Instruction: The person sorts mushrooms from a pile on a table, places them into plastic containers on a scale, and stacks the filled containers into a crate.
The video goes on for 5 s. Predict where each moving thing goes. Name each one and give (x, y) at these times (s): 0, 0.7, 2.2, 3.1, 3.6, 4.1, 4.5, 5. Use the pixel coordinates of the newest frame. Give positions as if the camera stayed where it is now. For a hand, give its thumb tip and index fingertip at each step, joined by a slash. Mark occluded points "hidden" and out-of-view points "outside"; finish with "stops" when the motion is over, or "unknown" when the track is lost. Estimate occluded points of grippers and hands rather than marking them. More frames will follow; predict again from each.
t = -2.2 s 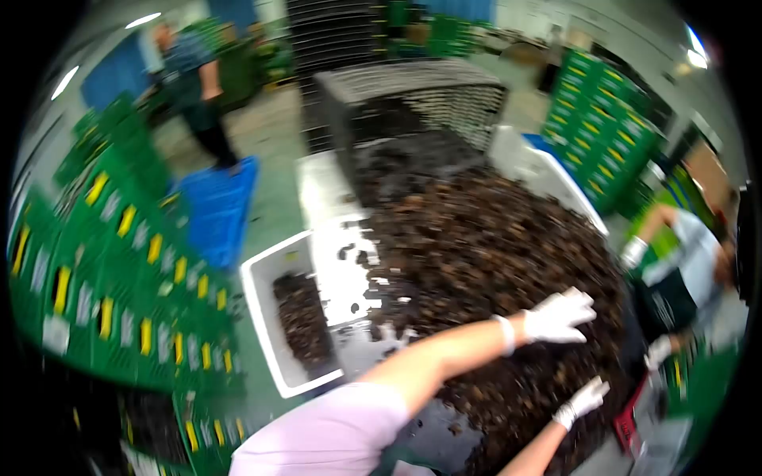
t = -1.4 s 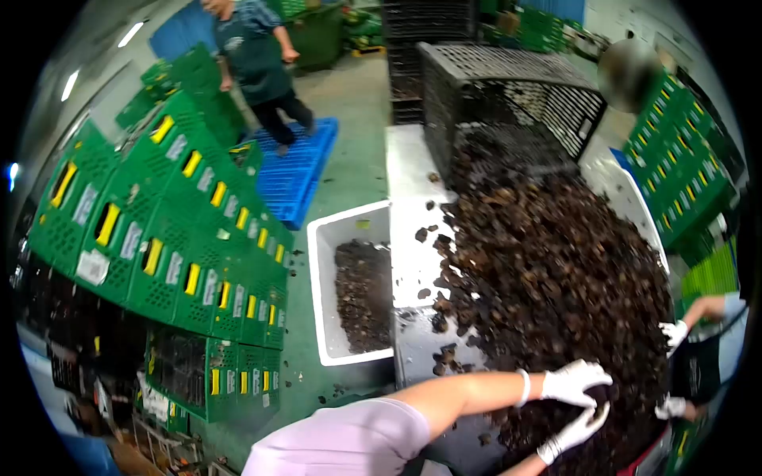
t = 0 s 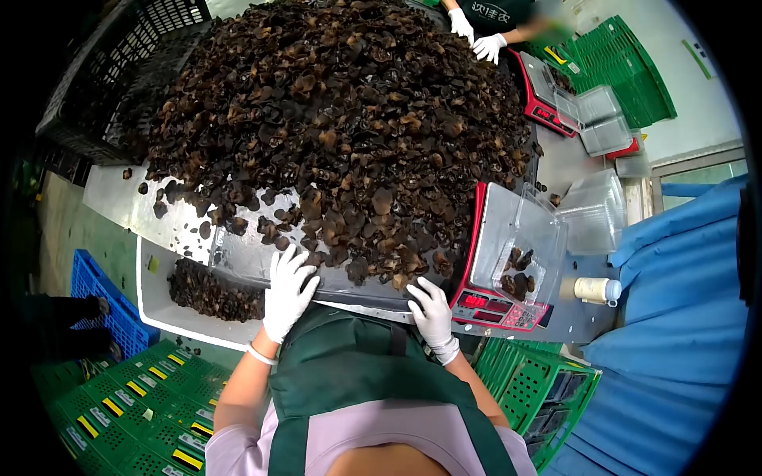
handful of dark mushrooms: hidden (425, 281) (430, 246) (371, 264) (360, 267) (362, 278) (337, 261) (340, 241)
left hand: (317, 281)/(313, 269) (367, 284)/(365, 257) (238, 239)/(246, 226) (196, 285)/(187, 273) (305, 270)/(306, 254) (297, 272)/(294, 248) (317, 264)/(313, 259) (310, 222)/(340, 209)
right hand: (411, 304)/(411, 286) (418, 280)/(420, 268) (460, 229)/(438, 223) (363, 248)/(358, 235) (352, 252)/(346, 246) (346, 257)/(340, 257) (344, 250)/(342, 249) (353, 231)/(344, 206)

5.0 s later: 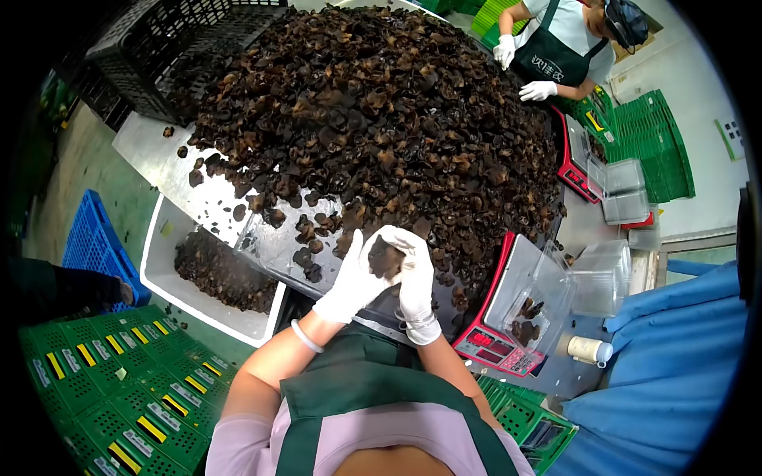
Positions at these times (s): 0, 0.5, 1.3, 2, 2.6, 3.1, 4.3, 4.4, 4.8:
handful of dark mushrooms: (385, 258) (382, 246) (327, 278) (321, 287) (342, 264) (413, 271) (530, 322) stops
light brown mushroom: hidden hidden (433, 235) (424, 240) (414, 244) (489, 277) (398, 305) (272, 324) hidden
left hand: (358, 233)/(387, 229) (356, 223)/(390, 217) (311, 261)/(338, 251) (304, 272)/(330, 265) (324, 248)/(355, 239) (414, 254)/(444, 251) (467, 337)/(469, 330) (445, 331)/(447, 323) (303, 272)/(295, 264)
right hand: (407, 253)/(399, 228) (478, 251)/(465, 239) (439, 240)/(430, 230) (364, 259)/(356, 227) (423, 245)/(404, 233) (444, 284)/(461, 259) (487, 325)/(480, 276) (469, 308)/(462, 269) (382, 260)/(380, 255)

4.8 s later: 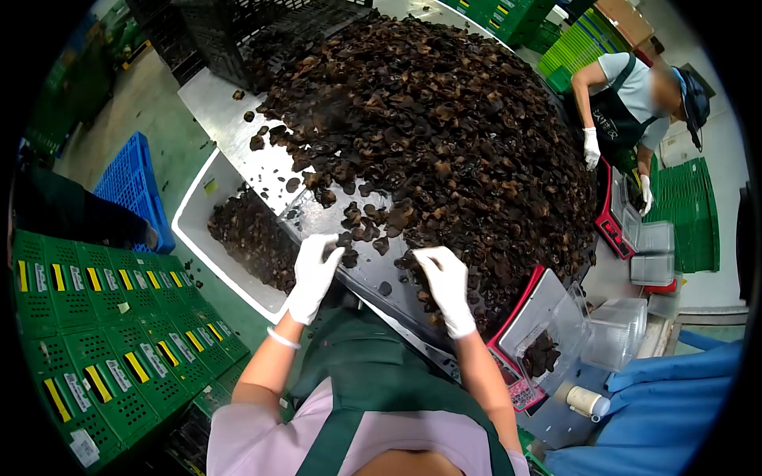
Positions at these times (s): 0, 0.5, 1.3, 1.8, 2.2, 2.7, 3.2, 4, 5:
handful of dark mushrooms: hidden (358, 221) (368, 233) (372, 207) (420, 241) (459, 279) (509, 320) (544, 363) (544, 363)
small bunch of dark mushrooms: hidden hidden (305, 196) (311, 204) (374, 215) (448, 253) (534, 302) hidden hidden
left hand: (342, 253)/(336, 244) (282, 234)/(280, 227) (307, 205)/(305, 191) (307, 210)/(310, 200) (359, 219)/(370, 213) (442, 251)/(448, 242) (530, 306)/(534, 294) (396, 315)/(396, 307) (274, 232)/(278, 223)
right hand: (420, 258)/(419, 254) (355, 226)/(354, 206) (355, 213)/(357, 202) (358, 187)/(356, 179) (450, 221)/(428, 203) (515, 285)/(495, 255) (563, 337)/(554, 307) (527, 341)/(534, 327) (375, 251)/(377, 235)

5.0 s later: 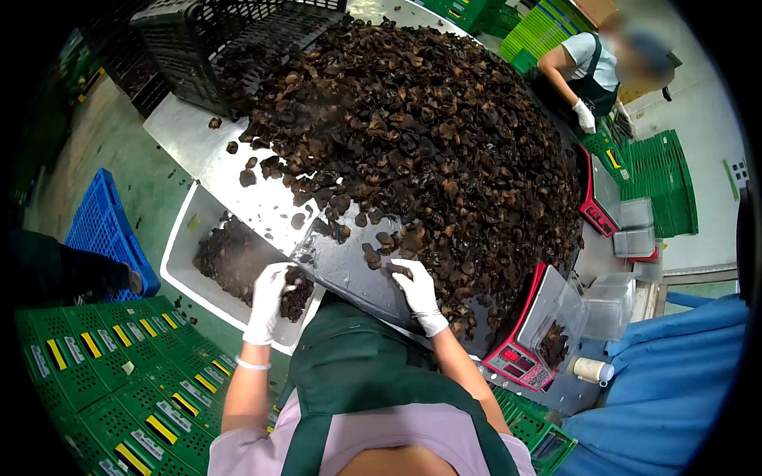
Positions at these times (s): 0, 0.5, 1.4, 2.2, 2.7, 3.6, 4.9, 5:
handful of dark mushrooms: (399, 270) (408, 267) (339, 228) (371, 252) (389, 268) (394, 272) (394, 272) (381, 273)
left hand: (290, 276)/(291, 265) (361, 263)/(366, 248) (280, 255)/(275, 241) (304, 237)/(311, 232) (315, 213)/(307, 189) (298, 179)/(291, 168) (325, 243)/(335, 235) (329, 243)/(340, 236)
right hand: (395, 277)/(394, 261) (420, 259)/(400, 251) (338, 239)/(340, 222) (388, 230)/(369, 236) (397, 249)/(390, 255) (388, 254)/(388, 256) (391, 246)/(376, 247) (375, 253)/(366, 253)

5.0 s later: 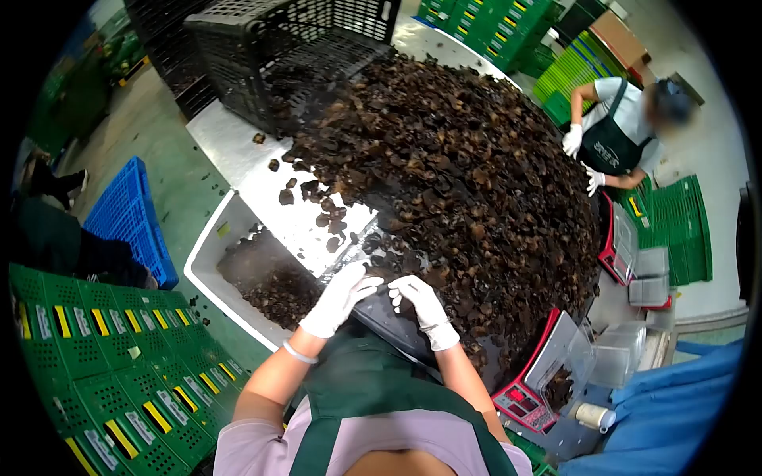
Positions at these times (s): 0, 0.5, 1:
handful of dark mushrooms: (405, 305) (423, 295) (451, 298)
left hand: (360, 271)/(370, 265) (328, 238)/(326, 230) (261, 209)/(254, 199)
right hand: (402, 285)/(393, 285) (430, 283)/(419, 273) (471, 278)/(447, 284)

